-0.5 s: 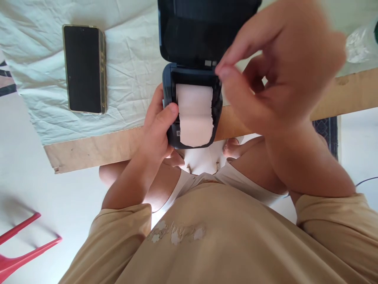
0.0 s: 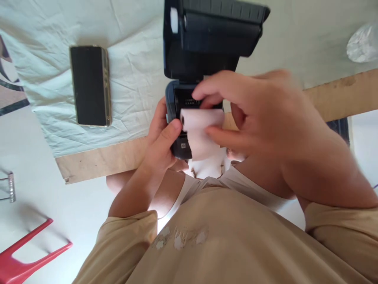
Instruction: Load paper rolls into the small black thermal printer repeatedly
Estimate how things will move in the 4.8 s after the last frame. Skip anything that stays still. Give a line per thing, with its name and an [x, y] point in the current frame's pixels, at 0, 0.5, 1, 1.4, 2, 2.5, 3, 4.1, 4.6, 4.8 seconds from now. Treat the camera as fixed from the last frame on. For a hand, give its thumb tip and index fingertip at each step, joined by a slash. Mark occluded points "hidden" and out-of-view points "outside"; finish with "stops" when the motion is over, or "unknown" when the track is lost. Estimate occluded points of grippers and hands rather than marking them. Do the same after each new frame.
small black thermal printer: [192, 96] [184, 96] [185, 94] [182, 97] [185, 96] [185, 97] [185, 97] [190, 98] [189, 123] [190, 123]
white paper roll with narrow core: [202, 121] [248, 77] [289, 38] stops
white paper roll with wide core: hidden [223, 60] [223, 60] [219, 69] [232, 97] [232, 109] [238, 96] [254, 77] [201, 102] [199, 99]
left hand: [170, 112]/[182, 101] [162, 110]/[177, 100] [162, 107]/[176, 101] [159, 111]/[173, 105] [160, 109]/[176, 102] [162, 109]/[177, 102] [158, 107]/[177, 104] [164, 111]/[178, 100] [165, 117]/[178, 102] [164, 115]/[178, 98]

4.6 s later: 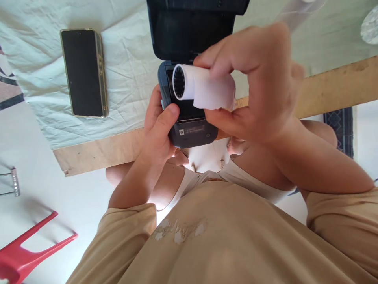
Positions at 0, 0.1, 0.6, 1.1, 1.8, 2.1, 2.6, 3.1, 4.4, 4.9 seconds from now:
small black thermal printer: [188, 110] [188, 110] [186, 82] [191, 83] [190, 100] [190, 101] [192, 101] [191, 101] [189, 99] [183, 93]
white paper roll with wide core: [201, 84] [199, 82] [190, 108] [196, 110] [200, 137] [200, 137] [200, 137] [199, 137] [199, 133] [190, 126]
left hand: [162, 102]/[176, 87] [160, 100]/[176, 83] [173, 115]/[178, 87] [188, 123]/[173, 81] [178, 112]/[178, 87] [181, 113]/[179, 86] [177, 112]/[182, 89] [172, 112]/[182, 90] [130, 95]/[174, 88] [116, 97]/[169, 83]
right hand: [205, 106]/[199, 73] [216, 93]/[203, 78] [204, 130]/[201, 120] unknown

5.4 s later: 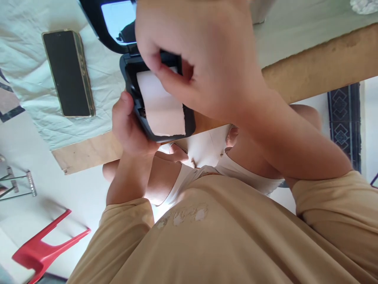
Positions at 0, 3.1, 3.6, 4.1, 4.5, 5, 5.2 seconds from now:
small black thermal printer: [148, 75] [154, 72] [155, 74] [154, 78] [168, 78] [164, 87] [164, 88]
white paper roll with narrow core: [262, 9] hidden [166, 86] [162, 99] [177, 102] [181, 118] [182, 119]
left hand: [84, 95]/[156, 85] [110, 58]/[156, 59] [71, 53]/[144, 48] [158, 114]/[148, 81] [171, 135]/[134, 60] [177, 108]/[142, 44] [174, 132]/[131, 53]

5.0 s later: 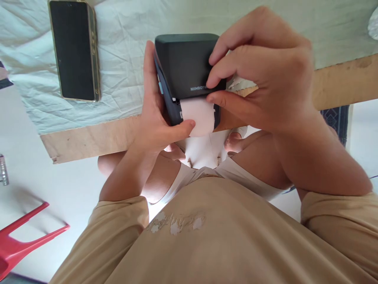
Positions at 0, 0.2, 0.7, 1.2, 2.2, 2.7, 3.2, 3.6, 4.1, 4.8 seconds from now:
small black thermal printer: [188, 79] [188, 79] [194, 89] [193, 88] [196, 90] [194, 86] [193, 63] [192, 69] [194, 72] [194, 73]
white paper roll with narrow core: [197, 114] [199, 115] [194, 131] [193, 129] [198, 128] [194, 124] [198, 85] [201, 90] hidden [288, 4]
left hand: [199, 102]/[170, 30] [189, 128]/[155, 37] [185, 103]/[183, 67] [172, 98]/[185, 64] [130, 62]/[187, 72] [127, 64]/[177, 86] [172, 74]/[185, 67] [183, 93]/[195, 80] [176, 81]/[183, 78] [146, 38]/[193, 35]
right hand: [217, 94]/[210, 84] [220, 94]/[207, 89] [210, 105]/[198, 67] [207, 99]/[194, 70] [221, 90]/[207, 65] [209, 111]/[191, 55] [251, 4]/[207, 18] [196, 85]/[187, 60] unknown

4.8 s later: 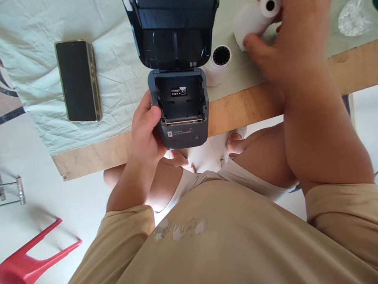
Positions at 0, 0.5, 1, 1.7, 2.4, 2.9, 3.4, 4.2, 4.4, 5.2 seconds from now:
small black thermal printer: [179, 90] [179, 90] [178, 90] [179, 89] [178, 90] [178, 90] [178, 114] [178, 88] [180, 87] [184, 103]
white paper roll with wide core: [217, 65] [213, 69] [221, 66] [227, 77] [225, 80] [234, 69] [210, 87] [181, 110] [184, 110] [190, 138]
left hand: [131, 73]/[175, 57] [138, 105]/[170, 91] [141, 105]/[169, 92] [143, 106]/[170, 90] [141, 105]/[170, 92] [141, 101]/[169, 95] [149, 105]/[170, 93] [171, 122]/[167, 92] [177, 130]/[167, 91] [166, 131]/[167, 84]
right hand: [247, 42]/[255, 1] [211, 86]/[190, 45] [227, 78]/[205, 44] [225, 79]/[208, 63] [219, 83]/[204, 58] [226, 80]/[211, 48] unknown

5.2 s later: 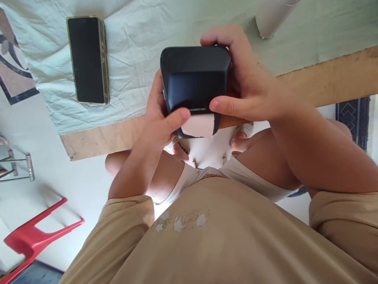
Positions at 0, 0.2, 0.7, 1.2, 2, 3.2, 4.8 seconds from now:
small black thermal printer: [195, 88] [195, 87] [195, 85] [191, 84] [192, 67] [192, 74] [193, 74]
white paper roll with narrow core: [275, 16] [275, 16] [275, 16] [275, 16] hidden hidden [307, 7]
white paper roll with wide core: [198, 125] [197, 124] [197, 123] [195, 117] [194, 84] [264, 24] [240, 48]
left hand: [173, 116]/[178, 67] [171, 107]/[182, 67] [178, 102]/[184, 67] [130, 68]/[181, 69] [124, 73]/[180, 68] [158, 78]/[174, 60] [159, 78]/[176, 61]

